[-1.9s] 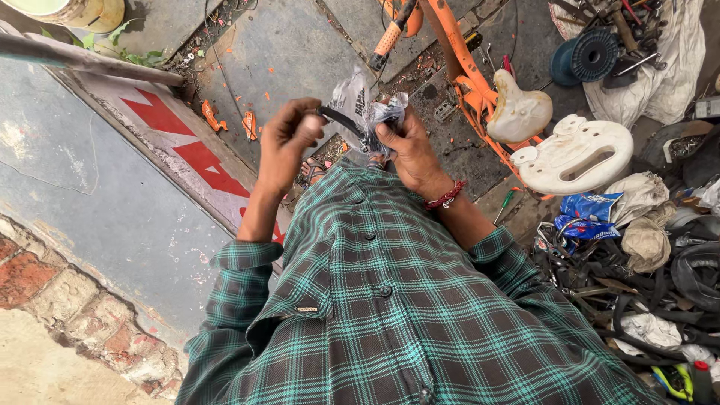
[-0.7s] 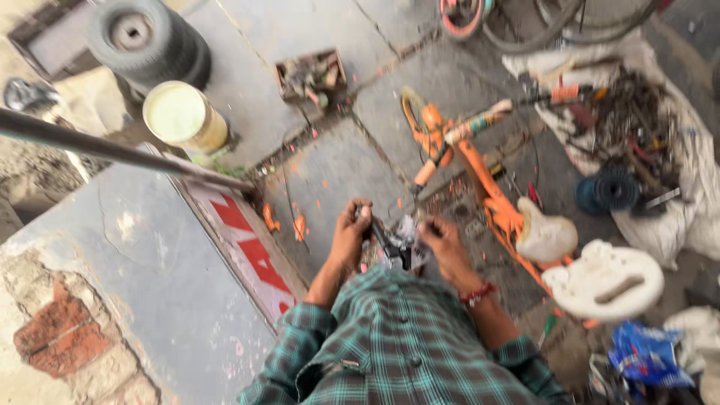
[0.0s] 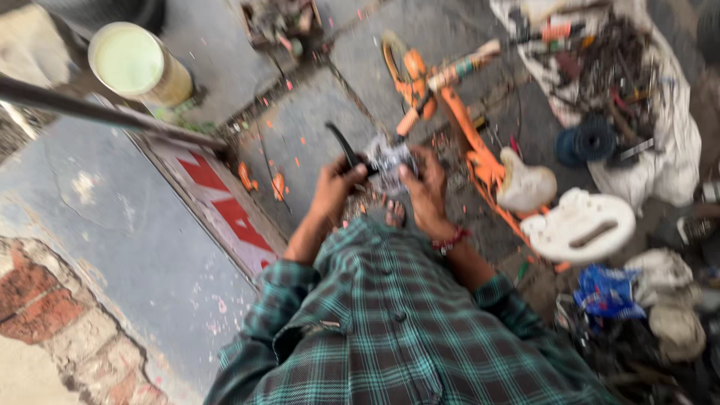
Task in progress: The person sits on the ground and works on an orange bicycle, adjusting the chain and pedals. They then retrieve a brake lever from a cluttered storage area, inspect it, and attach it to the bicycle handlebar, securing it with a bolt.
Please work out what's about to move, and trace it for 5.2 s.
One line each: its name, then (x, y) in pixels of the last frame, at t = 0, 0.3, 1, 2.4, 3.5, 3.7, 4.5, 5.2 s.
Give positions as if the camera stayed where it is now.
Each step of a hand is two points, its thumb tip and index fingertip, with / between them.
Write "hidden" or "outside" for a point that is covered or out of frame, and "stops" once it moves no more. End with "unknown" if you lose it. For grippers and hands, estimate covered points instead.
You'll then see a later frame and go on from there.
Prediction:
black brake lever: (354, 161) (355, 170) (336, 173) (325, 169) (357, 186) (347, 179) (355, 186) (353, 180)
clear printed plastic wrapper: (389, 164) (389, 166) (430, 169) hidden (406, 160) stops
left hand: (362, 167)/(366, 160) (347, 158)/(363, 166) (341, 178)/(343, 172) (334, 172)/(334, 162) (374, 185)/(363, 174) (369, 182)/(353, 167) (376, 192)/(355, 178) (378, 189)/(358, 168)
right hand: (401, 170)/(407, 152) (398, 176)/(403, 154) (453, 176)/(456, 169) (343, 174)/(349, 141) (379, 180)/(375, 176) (377, 172)/(374, 172) (385, 177)/(381, 180) (383, 169)/(376, 179)

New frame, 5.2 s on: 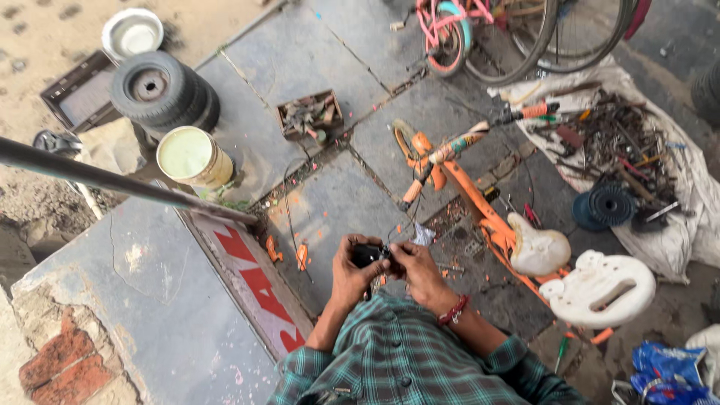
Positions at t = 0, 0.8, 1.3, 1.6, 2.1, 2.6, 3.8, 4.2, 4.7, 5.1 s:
black brake lever: (367, 255) (380, 262) (385, 262) (384, 261) (373, 260) (370, 256) (317, 260) (305, 225) (288, 139) (280, 124)
left hand: (389, 264)/(370, 245) (391, 273)/(381, 249) (392, 272)/(386, 248) (391, 272)/(383, 246) (390, 273)/(372, 250) (387, 269)/(370, 246) (310, 240)/(318, 233) (302, 210)/(310, 206) (279, 119)/(291, 123) (285, 113)/(293, 117)
right hand: (393, 245)/(388, 253) (397, 254)/(391, 247) (398, 244)/(392, 244) (398, 243)/(389, 243) (390, 256)/(381, 246) (394, 247)/(384, 243) (336, 236)/(335, 240) (319, 207)/(317, 200) (301, 121)/(299, 120) (293, 111)/(294, 110)

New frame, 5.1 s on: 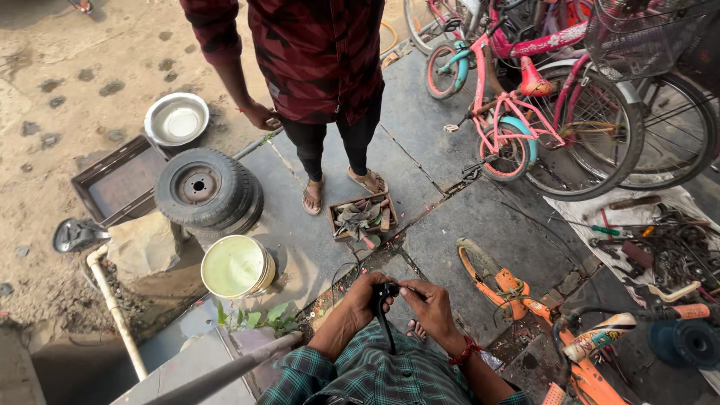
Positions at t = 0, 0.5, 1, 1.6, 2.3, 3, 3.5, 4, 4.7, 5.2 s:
black brake lever: (382, 297) (403, 277) (443, 284) (450, 287) (456, 306) (450, 311) (470, 315) (479, 322) (435, 329) (441, 346)
left hand: (384, 279)/(394, 283) (403, 261)/(408, 257) (436, 275)/(441, 268) (444, 275)/(452, 272) (450, 295)/(456, 294) (461, 297)/(464, 300) (464, 307)/(470, 301) (471, 324)/(469, 318) (438, 324)/(446, 310) (445, 332)/(447, 337)
right hand: (404, 290)/(401, 284) (414, 271)/(409, 282) (443, 280)/(432, 286) (461, 282)/(452, 301) (454, 307)/(456, 315) (470, 308)/(459, 317) (493, 308)/(480, 320) (497, 314)/(478, 318) (455, 324)/(443, 325) (457, 327)/(453, 326)

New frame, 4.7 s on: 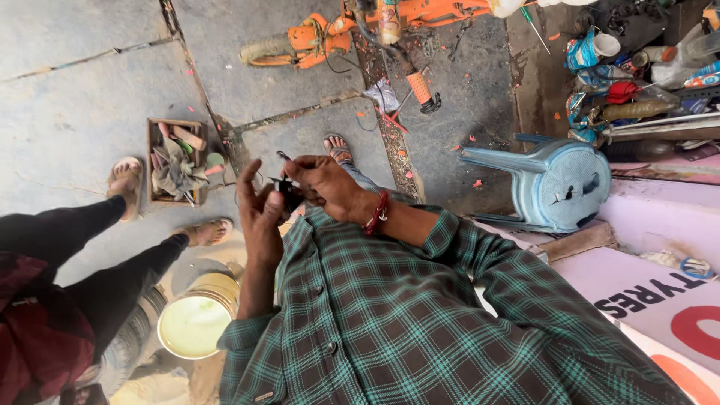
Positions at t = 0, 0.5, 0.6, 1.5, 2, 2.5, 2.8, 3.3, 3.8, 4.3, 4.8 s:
black brake lever: (288, 191) (312, 183) (306, 178) (153, 69) outside outside outside (82, 30) (223, 48) (229, 68) (188, 64)
small silver bolt: hidden hidden hidden hidden hidden hidden hidden hidden hidden outside (172, 26)
left hand: (280, 191)/(271, 168) (299, 172)/(307, 170) (296, 166)/(305, 164) (108, 47)/(144, 49) outside outside outside (115, 61)/(82, 39) (261, 57)/(227, 57) (263, 58)/(231, 75) (225, 56)/(189, 72)
right hand: (291, 163)/(288, 176) (297, 158)/(296, 159) (297, 157)/(292, 156) (120, 45)/(116, 47) outside outside outside outside/(83, 7) (95, 9)/(106, 22) outside/(208, 12) outside/(142, 4)

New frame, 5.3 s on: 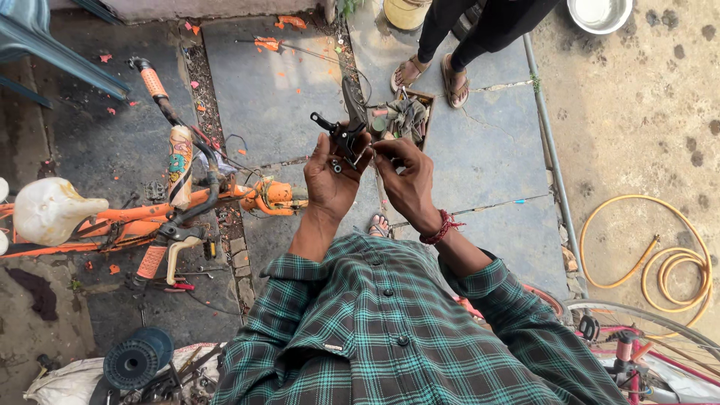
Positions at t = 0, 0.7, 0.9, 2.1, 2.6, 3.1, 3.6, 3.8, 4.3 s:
black brake lever: (350, 130) (349, 165) (349, 170) (354, 188) (362, 193) (357, 193) (353, 194) (354, 192) (329, 165)
left hand: (317, 134)/(344, 123) (337, 163)/(342, 159) (341, 168)/(345, 164) (351, 175)/(360, 178) (357, 182)/(365, 183) (357, 180)/(364, 182) (344, 176)/(354, 176) (342, 175)/(354, 176) (305, 148)/(330, 155)
right hand: (376, 156)/(376, 146) (365, 164)/(368, 152) (364, 172)/(365, 160) (357, 168)/(355, 163) (359, 175)/(357, 168) (357, 176)/(351, 163) (359, 186)/(346, 166) (366, 189)/(355, 161) (378, 187)/(373, 174)

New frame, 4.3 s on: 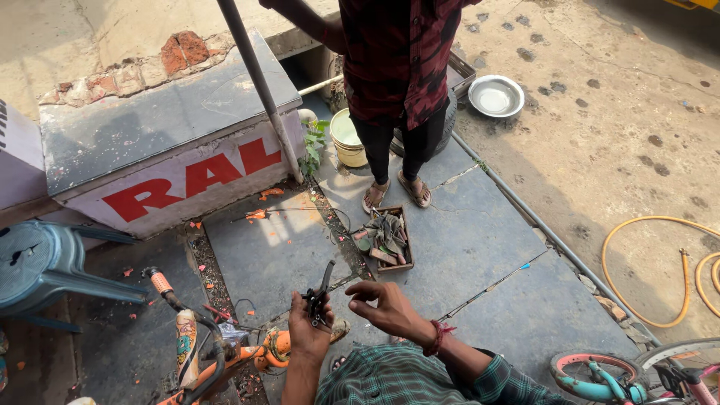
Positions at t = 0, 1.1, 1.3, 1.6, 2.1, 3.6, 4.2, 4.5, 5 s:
black brake lever: (317, 301) (321, 271) (326, 277) (332, 275) (337, 283) (330, 358) (335, 343) (341, 332) (336, 333)
left hand: (292, 294)/(316, 292) (292, 278)/(325, 261) (298, 280)/(331, 269) (304, 281)/(335, 269) (311, 296)/(338, 277) (335, 372)/(330, 352) (342, 353)/(332, 335) (348, 342)/(337, 326) (341, 342)/(332, 327)
right hand: (356, 306)/(350, 296) (338, 309)/(323, 297) (335, 320)/(326, 311) (345, 315)/(342, 308) (359, 318)/(351, 305) (349, 387)/(339, 372) (352, 359)/(349, 351) (361, 344)/(359, 336) (359, 349)/(353, 342)

